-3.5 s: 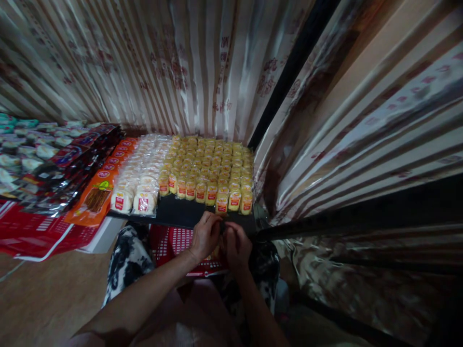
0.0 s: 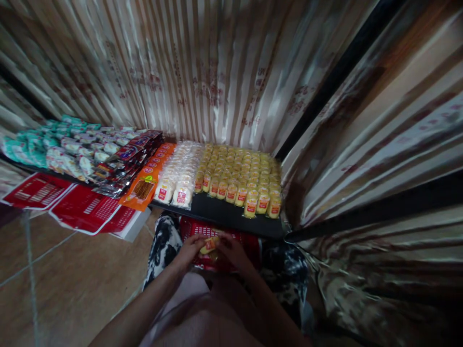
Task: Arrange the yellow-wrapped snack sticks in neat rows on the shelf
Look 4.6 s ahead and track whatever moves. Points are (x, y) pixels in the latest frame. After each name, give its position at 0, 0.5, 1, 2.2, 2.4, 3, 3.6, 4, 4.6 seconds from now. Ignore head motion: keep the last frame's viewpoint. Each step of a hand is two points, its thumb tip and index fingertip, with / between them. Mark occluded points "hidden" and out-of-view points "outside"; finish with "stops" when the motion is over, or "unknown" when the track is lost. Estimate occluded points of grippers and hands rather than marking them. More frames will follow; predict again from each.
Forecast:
yellow-wrapped snack stick: (210, 245) (220, 240) (236, 215) (246, 198) stops
left hand: (207, 241)/(208, 240) (219, 246)/(221, 237) (232, 220)/(231, 215) (236, 210)/(236, 208) (236, 210)/(237, 209) (248, 217)/(250, 217) (242, 218)/(252, 213) (241, 217)/(252, 212) (246, 217)/(251, 213)
right hand: (216, 242)/(216, 237) (223, 238)/(224, 226) (244, 225)/(245, 215) (258, 218)/(254, 211) (258, 218)/(253, 210) (270, 223)/(273, 210) (268, 214)/(275, 202) (272, 209)/(286, 201) (254, 197)/(283, 194)

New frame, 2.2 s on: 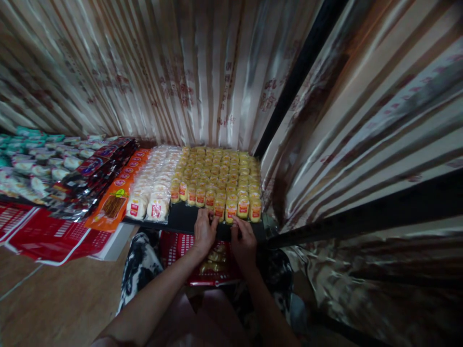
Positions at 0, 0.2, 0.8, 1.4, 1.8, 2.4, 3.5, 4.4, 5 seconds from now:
left hand: (214, 218)/(214, 216) (215, 218)/(215, 217) (226, 226)/(229, 225) (222, 226)/(231, 219) (220, 225)/(230, 218) (225, 225)/(230, 220) (215, 218)/(218, 205) stops
right hand: (236, 226)/(232, 217) (236, 225)/(232, 216) (248, 230)/(250, 215) (246, 219)/(253, 206) (249, 214)/(263, 204) (231, 203)/(260, 197) (230, 200)/(253, 193) (238, 202)/(259, 194) (225, 214)/(256, 202)

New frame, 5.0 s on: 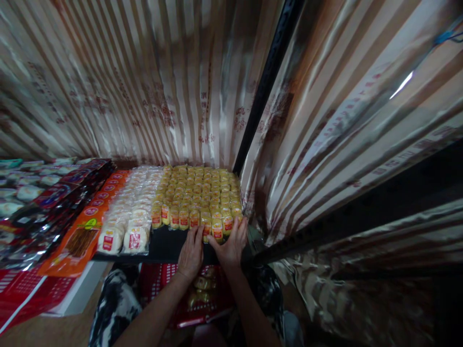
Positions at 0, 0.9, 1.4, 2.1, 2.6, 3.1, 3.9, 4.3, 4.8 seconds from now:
red plastic basket: (187, 292) (187, 292) (188, 291) (183, 290) (184, 292) (182, 294) (179, 300) stops
left hand: (197, 241)/(203, 225) (196, 242)/(204, 225) (196, 328)/(204, 314) (164, 330)/(172, 322) (164, 321)/(169, 324) unknown
right hand: (210, 234)/(238, 218) (210, 231)/(233, 217) (208, 233)/(233, 217) (208, 233)/(233, 216) (207, 233)/(233, 217) (211, 231)/(237, 218) (227, 234)/(238, 218) (216, 232)/(241, 220) (217, 232)/(244, 220)

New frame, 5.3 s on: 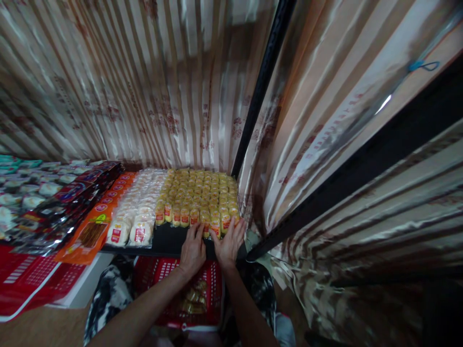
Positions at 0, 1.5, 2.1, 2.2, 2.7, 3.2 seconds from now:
left hand: (199, 242)/(205, 224) (201, 251)/(209, 231) (202, 249)/(212, 231) (203, 249)/(216, 233) stops
right hand: (213, 228)/(235, 217) (224, 235)/(231, 224) (222, 233)/(229, 220) (221, 233)/(225, 222) stops

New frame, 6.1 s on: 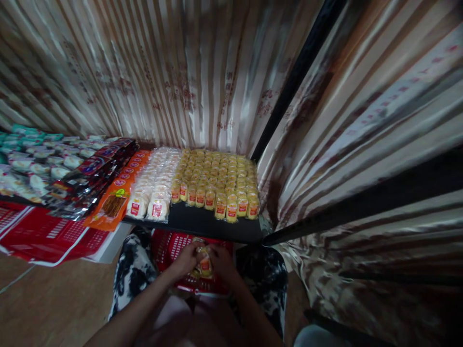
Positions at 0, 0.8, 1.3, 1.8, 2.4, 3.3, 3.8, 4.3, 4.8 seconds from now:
yellow-wrapped snack stick: (204, 260) (206, 230) (208, 205) stops
right hand: (210, 250)/(203, 253) (208, 233)/(207, 223) (212, 228)/(210, 215) stops

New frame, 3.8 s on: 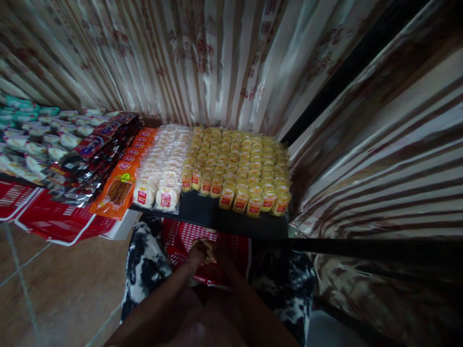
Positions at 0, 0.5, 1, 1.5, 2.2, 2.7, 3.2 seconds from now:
yellow-wrapped snack stick: (206, 250) (205, 245) (205, 249) (206, 226) (213, 195) stops
left hand: (208, 251)/(208, 250) (205, 234)/(206, 236) (206, 250)/(205, 237) (208, 231)/(205, 220) (211, 195)/(209, 187) (214, 196)/(210, 187) (210, 201)/(212, 197)
right hand: (210, 240)/(211, 237) (210, 256)/(203, 249) (215, 253)/(213, 240) (215, 235)/(212, 228) (225, 217)/(224, 202) stops

